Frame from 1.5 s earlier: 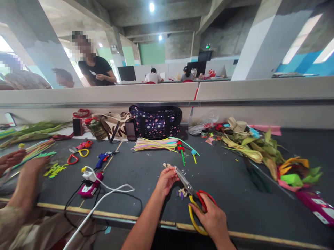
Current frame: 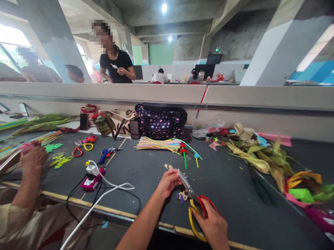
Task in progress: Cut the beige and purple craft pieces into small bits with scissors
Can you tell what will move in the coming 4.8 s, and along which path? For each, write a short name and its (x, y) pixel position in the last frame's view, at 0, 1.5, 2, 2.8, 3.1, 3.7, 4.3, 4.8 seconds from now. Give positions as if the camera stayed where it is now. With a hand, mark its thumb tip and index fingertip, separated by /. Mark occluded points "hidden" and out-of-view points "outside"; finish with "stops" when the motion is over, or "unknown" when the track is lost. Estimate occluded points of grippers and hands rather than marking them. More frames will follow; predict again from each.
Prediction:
large scissors with red and yellow handles: (193, 197) (193, 198) (195, 195) (194, 195) (194, 195) (195, 194) (199, 190) (200, 190)
left hand: (180, 175)/(179, 174) (180, 176)/(179, 174) (180, 175)/(179, 174) (177, 172)/(176, 169) (178, 172)/(177, 170) (177, 171)/(177, 170) (182, 178)/(183, 179) (181, 177)/(182, 178)
right hand: (193, 209)/(200, 199) (193, 209)/(200, 199) (195, 208)/(202, 199) (194, 207)/(200, 198) (193, 207)/(201, 198) (195, 207)/(202, 198) (198, 202)/(204, 198) (199, 202)/(205, 197)

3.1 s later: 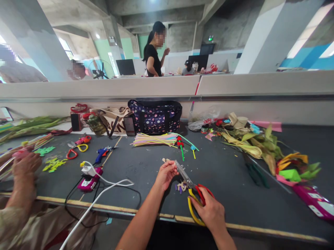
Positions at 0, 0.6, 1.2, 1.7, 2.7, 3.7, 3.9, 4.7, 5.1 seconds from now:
large scissors with red and yellow handles: (192, 185) (193, 184) (196, 181) (198, 181) (197, 181) (193, 184) (191, 186) stops
small beige and purple craft piece: hidden hidden hidden hidden (185, 176) (175, 164) stops
left hand: (175, 165)/(174, 164) (174, 164)/(174, 163) (180, 170)/(180, 172) (178, 169)/(180, 171) (185, 175)/(186, 174) (175, 165)/(174, 164) stops
right hand: (191, 197)/(198, 188) (193, 196)/(200, 188) (195, 191)/(201, 187) (197, 191)/(202, 187) (196, 191)/(202, 186) (193, 196)/(199, 186) stops

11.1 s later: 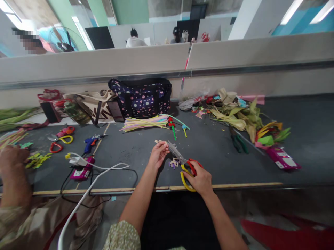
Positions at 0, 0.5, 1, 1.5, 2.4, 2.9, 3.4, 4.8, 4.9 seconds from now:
left hand: (167, 145)/(165, 144) (167, 146)/(166, 145) (168, 146)/(166, 145) (168, 147)/(166, 146) (168, 147)/(167, 147) (169, 147)/(167, 147) (165, 144)/(164, 144) (156, 143)/(152, 138) (157, 143)/(155, 141)

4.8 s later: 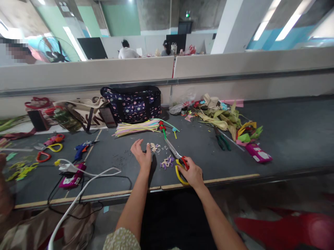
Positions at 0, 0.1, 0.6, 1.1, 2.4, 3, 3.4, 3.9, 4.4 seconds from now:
large scissors with red and yellow handles: (178, 158) (179, 158) (179, 158) (180, 157) (180, 158) (194, 152) (191, 154) (177, 162) (175, 163)
small beige and purple craft piece: hidden hidden hidden hidden (166, 157) (163, 153) (162, 151) (159, 148) (158, 149)
left hand: (148, 145)/(144, 141) (149, 145)/(147, 143) (154, 148)/(155, 146) (165, 158)/(166, 158) (166, 156)/(167, 155) (163, 152)/(163, 153) (162, 152)/(162, 152) (159, 150)/(158, 149) (159, 150)/(158, 149)
right hand: (178, 166)/(183, 160) (178, 166)/(183, 160) (179, 166)/(184, 160) (179, 166)/(184, 160) (180, 166)/(184, 160) (193, 160)/(195, 155) (191, 163)/(193, 158) (177, 171)/(181, 161) (176, 172)/(180, 162)

